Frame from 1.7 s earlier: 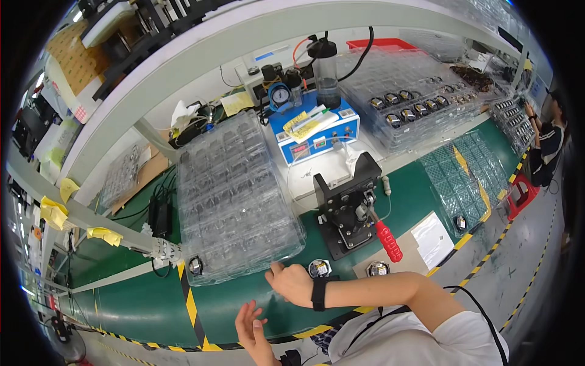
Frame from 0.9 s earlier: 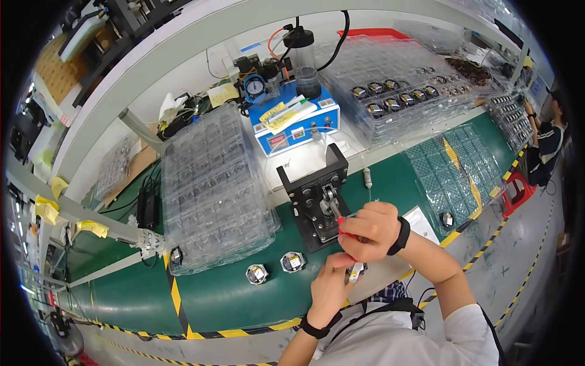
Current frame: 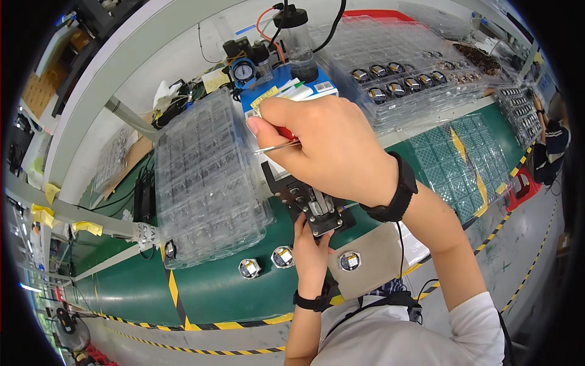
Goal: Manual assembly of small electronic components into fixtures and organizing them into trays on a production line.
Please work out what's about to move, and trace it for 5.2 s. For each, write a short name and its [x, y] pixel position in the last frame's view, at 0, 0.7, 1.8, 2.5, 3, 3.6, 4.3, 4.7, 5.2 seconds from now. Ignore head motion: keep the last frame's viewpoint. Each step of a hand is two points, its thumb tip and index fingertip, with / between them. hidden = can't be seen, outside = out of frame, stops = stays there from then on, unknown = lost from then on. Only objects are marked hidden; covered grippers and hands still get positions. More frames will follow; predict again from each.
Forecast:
red-handled press lever: [287, 134] [346, 192] [341, 247] stops
metal tweezers: [277, 147] [347, 239] hidden hidden hidden hidden [360, 273] [375, 270] [380, 253]
round watch module: [283, 257] [283, 257] [283, 257] [283, 257] [283, 257] [283, 257] [322, 265] [332, 261] [336, 266]
left hand: [329, 231]/[316, 219] [337, 245]/[323, 232] [207, 299]/[203, 267] outside unknown
right hand: [260, 129]/[287, 135] [286, 181]/[314, 177] [484, 217]/[475, 211] [440, 216]/[457, 202] [444, 223]/[457, 210] [403, 244]/[400, 240] [352, 274]/[364, 268] [360, 266]/[373, 264] [366, 250]/[380, 253]

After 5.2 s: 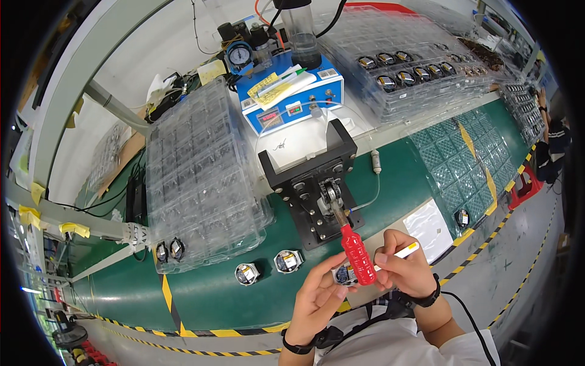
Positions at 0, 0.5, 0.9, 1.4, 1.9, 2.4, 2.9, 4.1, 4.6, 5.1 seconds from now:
metal tweezers: [393, 258] [395, 256] [398, 259] [402, 262] [406, 279] [407, 285] [409, 275] [417, 288] [416, 293] [413, 261]
round watch module: [345, 274] [352, 275] [359, 263] [365, 263] [371, 259] [370, 259] [372, 262] [363, 295] [364, 294] [334, 269]
left hand: [345, 289]/[339, 254] [351, 290]/[349, 259] [350, 281]/[343, 251] [353, 280]/[345, 251] [359, 280]/[348, 247] [353, 280]/[341, 248] [359, 288]/[345, 251] [367, 296]/[376, 267] [371, 299]/[378, 264] [346, 278]/[334, 248]
right hand: [378, 255]/[393, 258] [377, 258]/[395, 256] [380, 256]/[398, 254] [389, 253]/[406, 255] [394, 272]/[408, 270] [392, 276]/[407, 276] [395, 266]/[412, 264] [399, 295]/[406, 282] [394, 297]/[400, 292] [397, 267]/[401, 255]

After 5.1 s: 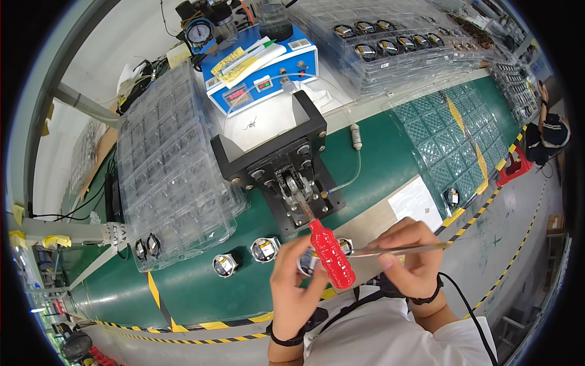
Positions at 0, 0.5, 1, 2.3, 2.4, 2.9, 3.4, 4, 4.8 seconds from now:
metal tweezers: [399, 250] [401, 235] [390, 242] [386, 257] [385, 256] [387, 255] [392, 259] [395, 269] [397, 281]
round watch module: [310, 263] [340, 249] stops
round watch module: [265, 249] [265, 249] [266, 251] [341, 262] [342, 262] [347, 261] [348, 264] [345, 293] [349, 294]
left hand: [327, 267]/[312, 235] [346, 260]/[336, 236] [283, 259]/[250, 239] [338, 287]/[330, 250] [340, 286]/[331, 249] [343, 282]/[335, 247] [342, 275]/[336, 247] [342, 283]/[340, 258] [355, 301]/[352, 268]
right hand: [382, 257]/[385, 244] [394, 238]/[397, 226] [379, 251]/[381, 236] [371, 253]/[384, 250] [372, 252]/[386, 250] [374, 250]/[388, 249] [381, 252]/[394, 249] [383, 276]/[392, 260] [379, 288]/[383, 284]

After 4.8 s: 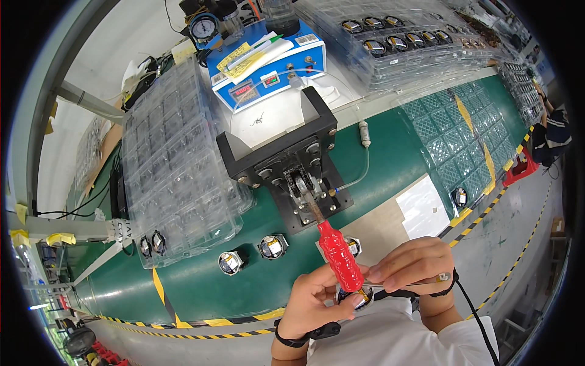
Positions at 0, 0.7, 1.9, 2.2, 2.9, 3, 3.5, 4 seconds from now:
metal tweezers: [404, 283] [405, 274] [409, 277] [408, 277] [408, 234] [405, 236] [393, 253] [380, 280]
round watch module: [356, 296] [358, 290] [360, 292] [360, 290] [348, 250] stops
round watch module: [272, 246] [272, 246] [272, 246] [272, 246] [272, 246] [272, 246] [273, 248] [319, 259]
left hand: [360, 302]/[359, 268] [360, 295]/[360, 265] [365, 297]/[365, 265] [363, 296]/[363, 263] [348, 263]/[339, 236] [351, 262]/[343, 234] [286, 262]/[262, 241] [343, 274]/[308, 239]
right hand: [386, 290]/[389, 285] [383, 280]/[386, 273] [391, 284]/[397, 280] [386, 284]/[393, 279] [402, 241]/[406, 227] [398, 244]/[400, 232] [383, 262]/[383, 249] [359, 288]/[364, 272]

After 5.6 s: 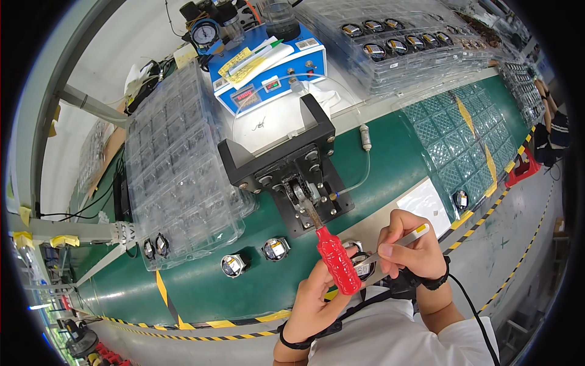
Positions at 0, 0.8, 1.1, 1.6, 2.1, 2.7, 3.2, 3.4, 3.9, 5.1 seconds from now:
red-handled press lever: [338, 261] [338, 261] [338, 261] [338, 261] [338, 261] [338, 261] [336, 242] [337, 231] [291, 136] [272, 145]
metal tweezers: [397, 245] [406, 271] [406, 279] [405, 269] [404, 274] [431, 233] [357, 303] [342, 299] [211, 130] [193, 68]
round watch module: [362, 267] [354, 292] [356, 294] [358, 294] [356, 294] [333, 277] [300, 252] [303, 253] [295, 232] hidden
left hand: [350, 277]/[344, 248] [354, 287]/[361, 258] [359, 295]/[365, 261] [360, 294]/[366, 261] [358, 296]/[364, 263] [341, 276]/[340, 248] [315, 258]/[295, 232] [319, 255]/[298, 234] [316, 233]/[290, 216] [331, 203]/[306, 198]
right hand: [380, 248]/[396, 243] [388, 283]/[388, 270] [387, 285]/[382, 278] [383, 281]/[382, 272] [384, 283]/[383, 276] [416, 249]/[408, 241] [325, 269]/[335, 258] [316, 257]/[325, 257] [171, 160]/[246, 155] [158, 131]/[237, 108]

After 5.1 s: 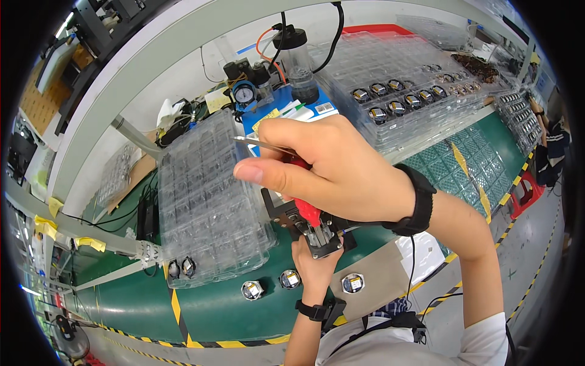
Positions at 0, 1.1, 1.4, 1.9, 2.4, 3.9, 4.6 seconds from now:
red-handled press lever: [304, 194] [338, 271] stops
metal tweezers: [267, 146] [369, 286] [370, 290] [382, 288] hidden [385, 292] [384, 280]
round watch module: hidden [326, 290] [359, 289] [375, 282] [450, 220] [432, 215] [432, 215]
round watch module: [290, 279] [290, 279] [290, 279] [290, 279] [291, 279] [342, 292] [357, 282]
left hand: [340, 242]/[319, 237] [328, 288]/[320, 271] [354, 287]/[351, 275] [366, 286]/[364, 275] [304, 284]/[282, 264] [349, 298]/[337, 274] [346, 298]/[340, 270]
right hand: [247, 180]/[288, 172] [357, 292]/[357, 276] [360, 295]/[366, 287] [376, 293]/[380, 284] [456, 223]/[458, 218] [365, 297]/[377, 290] [378, 274]/[390, 276]

